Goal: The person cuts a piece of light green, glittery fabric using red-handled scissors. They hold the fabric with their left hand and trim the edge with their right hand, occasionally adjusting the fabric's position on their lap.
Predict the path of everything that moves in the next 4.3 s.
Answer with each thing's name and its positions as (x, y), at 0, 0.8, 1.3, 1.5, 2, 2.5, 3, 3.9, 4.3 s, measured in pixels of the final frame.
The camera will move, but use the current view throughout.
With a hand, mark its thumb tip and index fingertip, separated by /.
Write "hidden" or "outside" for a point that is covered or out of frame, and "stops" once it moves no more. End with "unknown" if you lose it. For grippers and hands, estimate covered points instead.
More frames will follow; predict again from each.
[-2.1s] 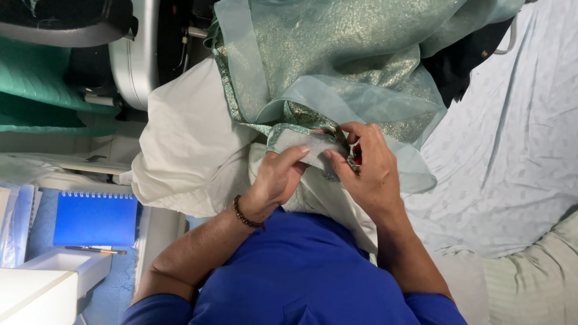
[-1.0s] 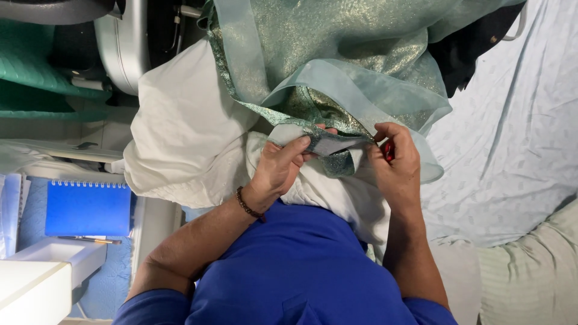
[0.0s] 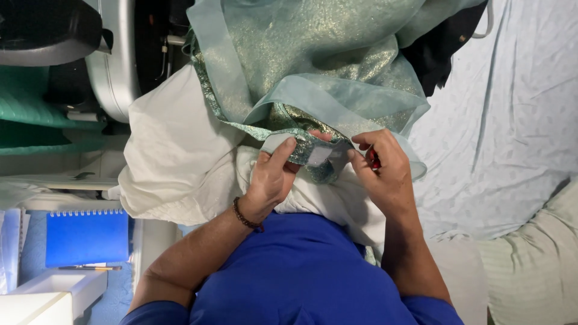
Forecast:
small red-handled scissors: (373, 159) (359, 165) (370, 162) (370, 161) (369, 161) (368, 161) (369, 162) (385, 161) (364, 158)
left hand: (300, 137)/(309, 131) (290, 163)/(296, 158) (294, 174)/(304, 161) (297, 183)/(305, 163) (290, 177)/(296, 163) (282, 151)/(295, 147) (295, 139)/(295, 141) (321, 157)/(318, 147) (329, 152)/(333, 149)
right hand: (350, 151)/(353, 138) (340, 167)/(347, 139) (354, 160)/(355, 141) (357, 159)/(357, 141) (356, 159)/(355, 144) (353, 158)/(352, 146) (351, 158)/(351, 148) (359, 155)/(361, 144) (344, 159)/(341, 136)

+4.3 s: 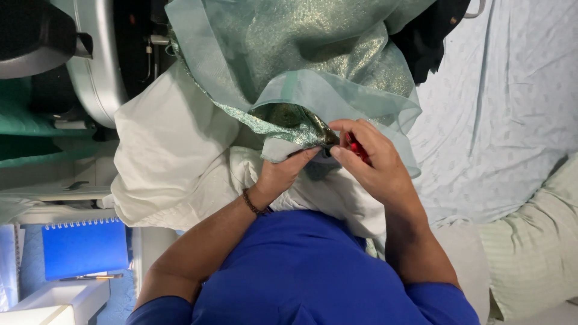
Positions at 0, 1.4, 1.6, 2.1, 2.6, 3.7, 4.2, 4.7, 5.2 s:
light green glittery fabric: (296, 61) (292, 53) (294, 57) (292, 47) (296, 47) stops
small red-handled scissors: (355, 147) (348, 141) (342, 148) (338, 137) (328, 143) (308, 147) (316, 136) (310, 139) (327, 131)
left hand: (320, 143)/(324, 140) (312, 164)/(305, 131) (312, 148)/(307, 126) (261, 119)/(274, 115) (268, 134)/(265, 122) (299, 138)/(301, 130) (300, 143)/(302, 133) (284, 161)/(285, 171) (313, 136)/(313, 136)
right hand: (335, 149)/(330, 126) (325, 142)/(328, 123) (320, 145)/(320, 122) (317, 141)/(320, 118) (306, 140)/(306, 115) (289, 132)/(279, 132) (293, 127)/(286, 128) (293, 136)/(298, 137) (300, 125)/(301, 127)

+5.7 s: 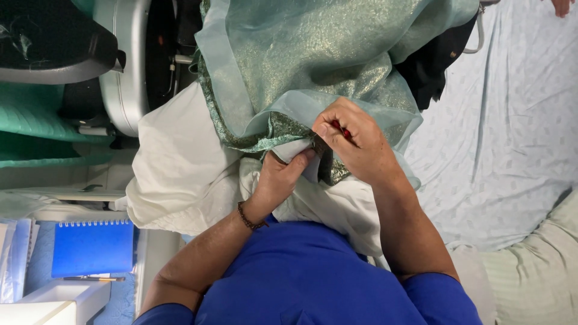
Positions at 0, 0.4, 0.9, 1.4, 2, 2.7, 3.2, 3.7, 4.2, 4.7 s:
light green glittery fabric: (312, 74) (313, 72) (316, 68) (333, 62) (332, 64) (331, 67) (331, 69) (310, 76) stops
small red-handled scissors: (343, 132) (346, 134) (344, 138) (339, 158) (345, 153) (335, 159) (335, 161) (340, 148) (337, 152) (334, 152)
left hand: (315, 151)/(317, 142) (318, 145)/(320, 140) (320, 140)/(317, 133) (312, 144)/(314, 144) (321, 147)/(312, 144) (313, 150)/(314, 146) (309, 150)/(312, 148) (307, 140)/(310, 141) (312, 141)/(313, 145) (313, 143)/(316, 147)
right hand: (319, 123)/(317, 130) (322, 126)/(320, 131) (317, 131)/(317, 137) (319, 146)/(318, 151) (324, 142)/(323, 149) (311, 146)/(311, 152) (308, 147)/(308, 148) (329, 155)/(324, 134) (330, 157)/(319, 143) (329, 157)/(323, 144)

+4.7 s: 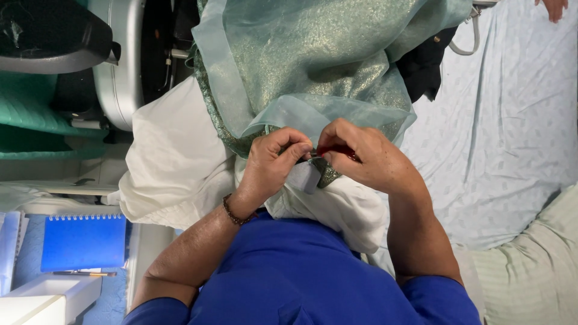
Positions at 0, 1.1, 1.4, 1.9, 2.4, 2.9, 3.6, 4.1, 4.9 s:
light green glittery fabric: (307, 79) (306, 79) (311, 80) (314, 78) (326, 88) (326, 88) (326, 88) (315, 88) (312, 71)
small red-handled scissors: (331, 152) (339, 149) (336, 149) (345, 145) (350, 149) hidden hidden hidden (353, 135)
left hand: (309, 142)/(312, 146) (306, 139)/(309, 142) (307, 135)/(310, 138) (312, 136)/(316, 138) (295, 124)/(306, 134) (205, 136)/(217, 143) (255, 229)/(265, 223) (269, 203)/(261, 204) (277, 157)/(290, 147)
right hand: (326, 157)/(319, 143) (322, 155)/(317, 136) (310, 151)/(312, 144) (327, 144)/(327, 148) (330, 142)/(326, 143) (452, 169)/(447, 177) (437, 177)/(440, 187) (326, 185)/(325, 166) (335, 138)/(332, 132)

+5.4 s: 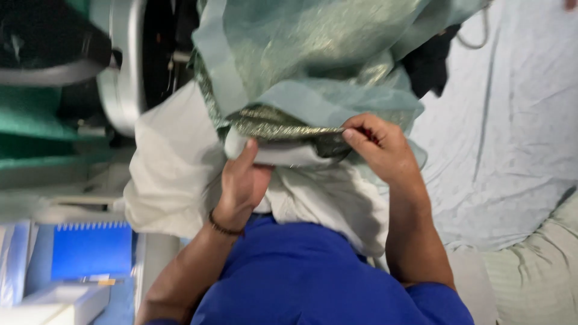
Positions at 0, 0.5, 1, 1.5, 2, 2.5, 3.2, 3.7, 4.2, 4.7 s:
light green glittery fabric: (312, 65) (333, 68) (311, 72) (310, 74) (312, 74) (312, 74) (325, 66) (322, 67) (318, 59) (311, 63)
small red-handled scissors: (368, 135) (380, 136) (346, 162) (331, 172) (346, 168) (336, 170) (333, 161) (341, 143) (350, 124) (357, 107)
left hand: (252, 137)/(266, 125) (284, 144)/(284, 124) (266, 130)/(279, 120) (260, 129)/(283, 132) (249, 125)/(276, 134) (237, 120)/(264, 131) (307, 164)/(299, 142) (282, 138)/(284, 137) (269, 125)/(287, 131) (275, 137)/(287, 132)
right hand: (349, 132)/(346, 128) (355, 124)/(356, 120) (323, 155)/(323, 145) (309, 161)/(314, 150) (325, 154)/(321, 146) (311, 162)/(316, 145) (310, 155)/(317, 123) (336, 149)/(339, 119) (361, 107)/(356, 102) (339, 97)/(344, 84)

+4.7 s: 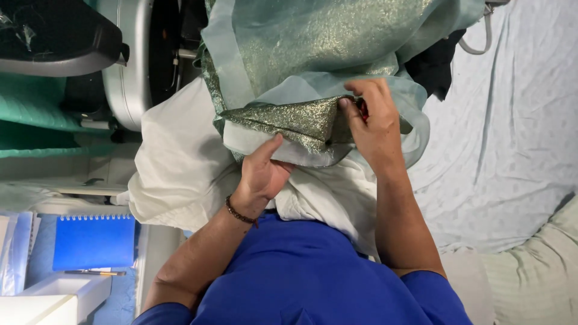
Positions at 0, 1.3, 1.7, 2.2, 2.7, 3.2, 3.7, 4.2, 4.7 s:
light green glittery fabric: (316, 63) (328, 60) (332, 62) (336, 59) (336, 59) (333, 61) (330, 61) (327, 63) (320, 64)
small red-handled scissors: (362, 108) (353, 142) (358, 133) (347, 134) (342, 135) (343, 138) (342, 138) (343, 141) (345, 143)
left hand: (277, 137)/(289, 132) (262, 101)/(296, 100) (259, 91)/(291, 95) (260, 82)/(297, 92) (264, 80)/(298, 97) (266, 86)/(300, 99) (266, 92)/(304, 100) (267, 98)/(304, 100) (286, 125)/(296, 111)
right hand: (343, 98)/(349, 85) (345, 146)/(352, 122) (352, 139)/(360, 112) (342, 139)/(348, 113) (338, 139)/(342, 120) (338, 141)/(343, 122) (339, 142)/(341, 126) (342, 143)/(342, 127) (342, 146)/(346, 130)

